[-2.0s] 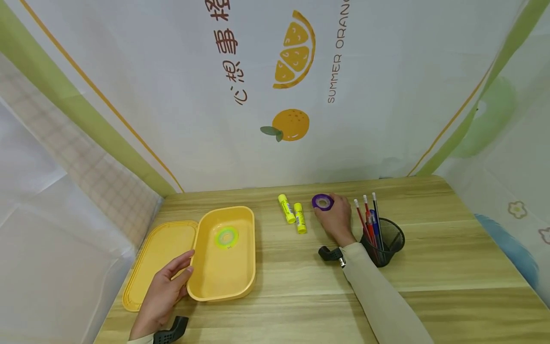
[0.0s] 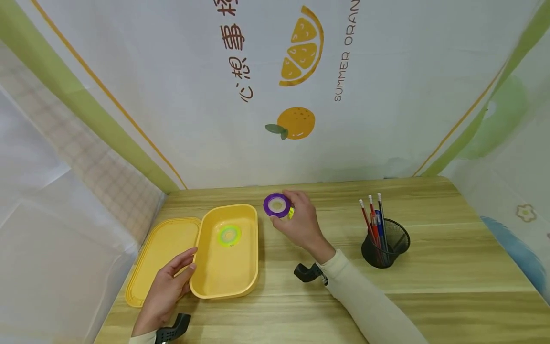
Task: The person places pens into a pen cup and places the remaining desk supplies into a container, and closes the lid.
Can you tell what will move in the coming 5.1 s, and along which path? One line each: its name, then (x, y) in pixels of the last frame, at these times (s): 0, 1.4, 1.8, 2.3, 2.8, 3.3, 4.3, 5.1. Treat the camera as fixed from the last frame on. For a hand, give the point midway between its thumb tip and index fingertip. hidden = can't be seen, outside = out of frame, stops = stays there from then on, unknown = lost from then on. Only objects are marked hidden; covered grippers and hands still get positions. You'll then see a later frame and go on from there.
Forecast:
purple tape roll: (277, 204) (228, 240) (223, 245) (216, 248) (217, 255) (218, 259) stops
right hand: (272, 206) (223, 241) (217, 245) (212, 248) (211, 254) (212, 256) (207, 243) (227, 221)

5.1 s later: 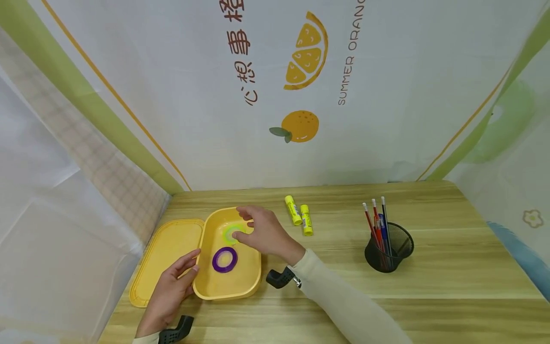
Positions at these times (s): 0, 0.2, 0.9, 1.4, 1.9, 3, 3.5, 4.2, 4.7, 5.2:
yellow glue stick: (306, 220) (306, 220) (306, 220) (306, 220) (306, 220) (309, 219) (309, 216) (306, 212) (301, 211) (292, 211)
right hand: (231, 223) (237, 219) (269, 206) (286, 204) (300, 207) (304, 212) (304, 209) (302, 205) (297, 204) (288, 205)

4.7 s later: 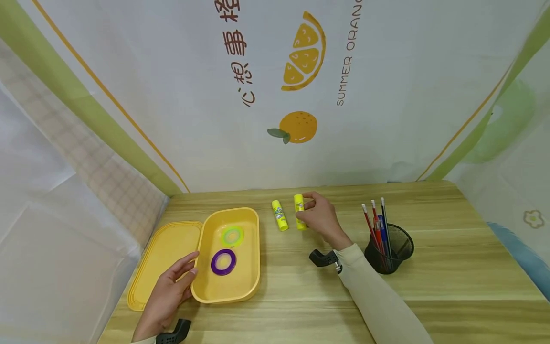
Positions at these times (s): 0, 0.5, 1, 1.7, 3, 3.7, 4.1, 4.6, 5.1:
yellow glue stick: (300, 212) (290, 212) (277, 216) (259, 224) (231, 255) (227, 266) (225, 269) (221, 274) (213, 280)
right hand: (296, 206) (287, 207) (274, 209) (255, 218) (225, 251) (219, 260) (216, 264) (216, 261) (214, 258)

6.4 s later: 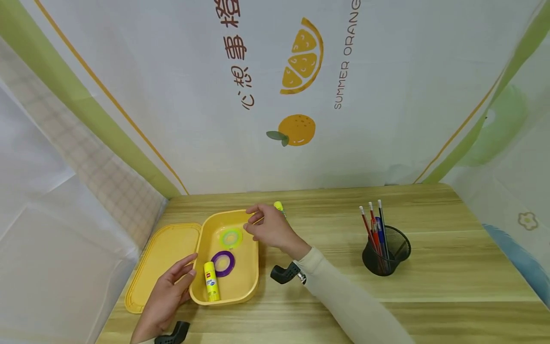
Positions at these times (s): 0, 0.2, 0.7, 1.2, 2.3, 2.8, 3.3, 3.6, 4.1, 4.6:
yellow glue stick: (280, 210) (280, 210) (280, 210) (280, 210) (281, 217) (280, 216) (279, 216) (277, 215) (271, 211) (259, 215)
right hand: (239, 221) (246, 216) (264, 208) (272, 211) (275, 213) (276, 214) (274, 213) (272, 212) (266, 210) (254, 213)

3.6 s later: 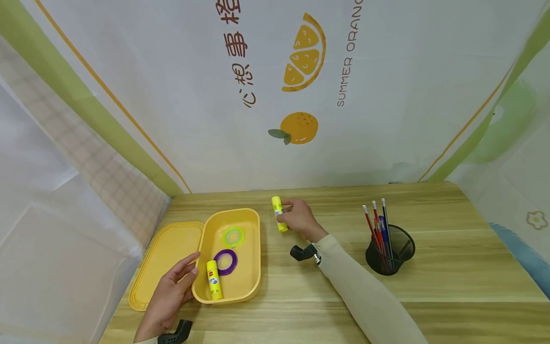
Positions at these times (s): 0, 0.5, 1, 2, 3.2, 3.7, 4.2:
yellow glue stick: (279, 214) (273, 210) (261, 214) (236, 232) (231, 246) (230, 249) (222, 263)
right hand: (275, 211) (268, 209) (256, 211) (233, 232) (228, 242) stops

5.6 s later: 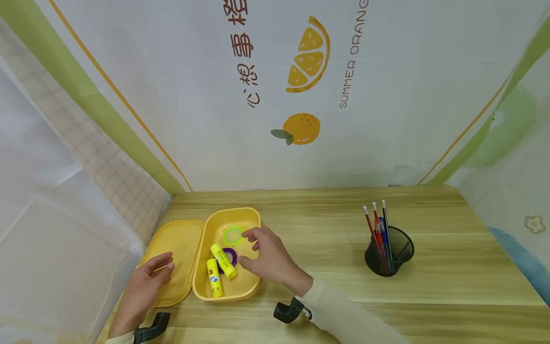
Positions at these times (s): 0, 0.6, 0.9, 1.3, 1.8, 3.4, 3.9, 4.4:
yellow container lid: (168, 263) (168, 263) (168, 263) (168, 263) (169, 263) (170, 256) (167, 249) (164, 241)
left hand: (167, 260) (141, 270) (138, 275) (132, 279) (127, 285) (131, 279) unknown
right hand: (235, 250) (244, 261) (246, 262) (248, 264) (248, 265) (248, 264) (248, 264) (249, 254)

